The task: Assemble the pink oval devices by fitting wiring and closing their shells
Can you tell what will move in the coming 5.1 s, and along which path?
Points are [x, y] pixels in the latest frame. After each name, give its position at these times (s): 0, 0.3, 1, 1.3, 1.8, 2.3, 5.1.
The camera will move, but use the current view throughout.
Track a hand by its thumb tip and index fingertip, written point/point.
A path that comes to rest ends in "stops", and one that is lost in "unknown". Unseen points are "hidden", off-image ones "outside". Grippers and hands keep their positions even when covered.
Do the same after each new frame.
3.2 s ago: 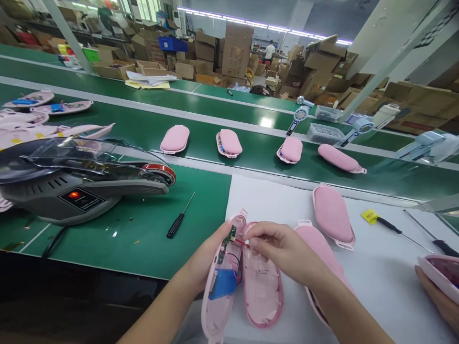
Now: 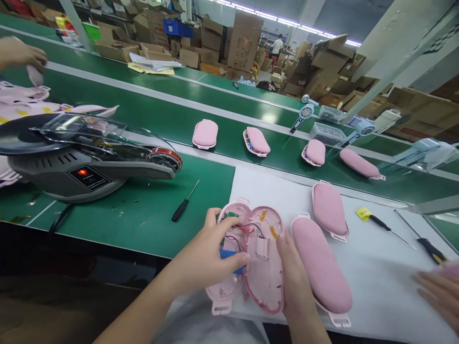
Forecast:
pink oval device with two shell halves: [247, 256] [247, 259] [246, 256] [246, 257] [240, 269] [240, 269] hidden
left hand: [246, 254]/[245, 227] [226, 233]/[241, 215] [225, 233]/[237, 209] [224, 235]/[238, 210] [233, 235]/[240, 235] [232, 235]/[237, 208] unknown
right hand: [278, 231]/[266, 220] [267, 234]/[261, 219] [263, 239]/[264, 215] [259, 240]/[261, 213] [256, 240]/[252, 216] [249, 240]/[248, 214] unknown

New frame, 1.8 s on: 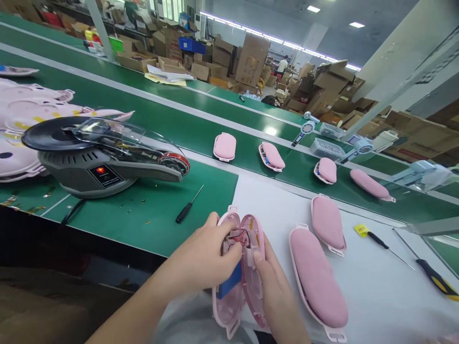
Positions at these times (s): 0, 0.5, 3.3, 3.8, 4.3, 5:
pink oval device with two shell halves: [240, 271] [239, 272] hidden hidden outside [254, 250]
left hand: [235, 238]/[240, 239] [233, 238]/[239, 214] unknown

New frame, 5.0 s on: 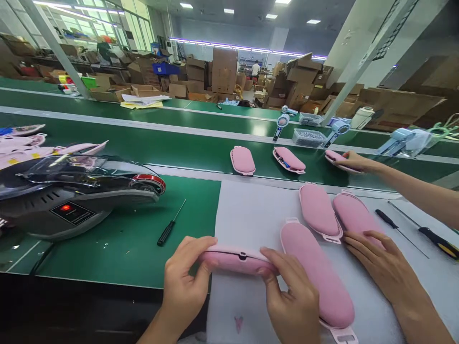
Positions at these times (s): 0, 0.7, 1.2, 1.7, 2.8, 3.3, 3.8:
pink oval device with two shell halves: [237, 261] [225, 246] [239, 243] [244, 243] [217, 237] [224, 159] [239, 155]
pink oval device with two shell halves: [242, 160] [242, 160] [242, 160] [242, 160] [242, 160] [242, 160] [258, 156]
left hand: [216, 254]/[221, 245] [215, 249]/[228, 241] [212, 244]/[218, 228] [238, 241]/[251, 245] [205, 245]/[207, 227] [189, 220]/[191, 210] unknown
right hand: [269, 267]/[262, 252] [239, 251]/[223, 237] [260, 249]/[258, 236] [260, 255]/[248, 237] [231, 243]/[226, 227] [230, 158]/[235, 160] [256, 166]/[268, 158]

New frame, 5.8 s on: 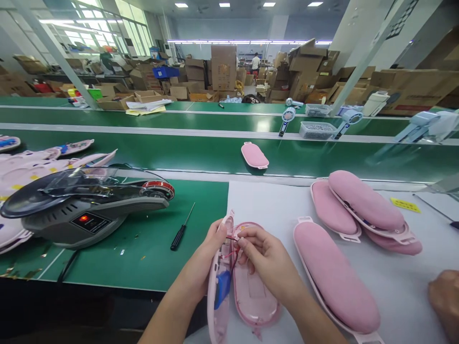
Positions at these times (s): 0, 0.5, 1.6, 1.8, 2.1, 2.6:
pink oval device with two shell halves: [238, 277] [237, 278] [237, 276] [239, 277] [237, 277] [234, 266]
right hand: [239, 241]/[234, 241] [239, 257]/[232, 257] [243, 250]/[233, 253] [244, 249]/[236, 250] [239, 242]/[243, 251] [233, 244]/[236, 263]

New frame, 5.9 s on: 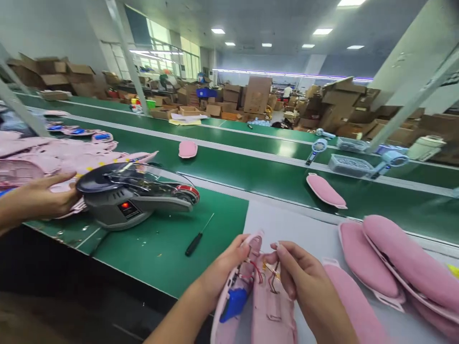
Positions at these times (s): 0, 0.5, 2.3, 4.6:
pink oval device with two shell halves: [252, 294] [254, 305] [253, 300] [261, 252]
right hand: [274, 244]/[268, 255] [270, 249]/[270, 253] [280, 297]/[288, 269] [263, 244]/[256, 238]

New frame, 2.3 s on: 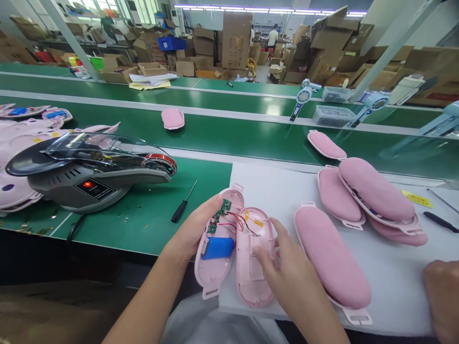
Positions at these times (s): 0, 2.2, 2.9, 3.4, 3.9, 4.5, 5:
pink oval device with two shell halves: [237, 248] [243, 209] [232, 224] [231, 220] [237, 221] [226, 224] [226, 227]
left hand: [226, 198]/[236, 196] [235, 223]/[243, 203] [220, 206]/[226, 184] [226, 204]/[218, 170] [233, 195]/[235, 181] [227, 218]/[226, 190] [219, 211]/[213, 196]
right hand: [261, 242]/[269, 218] [244, 201]/[239, 198] [236, 220]/[240, 197] [238, 211]/[241, 194] [247, 209]/[243, 200] [240, 212]/[241, 198] [233, 214]/[234, 200]

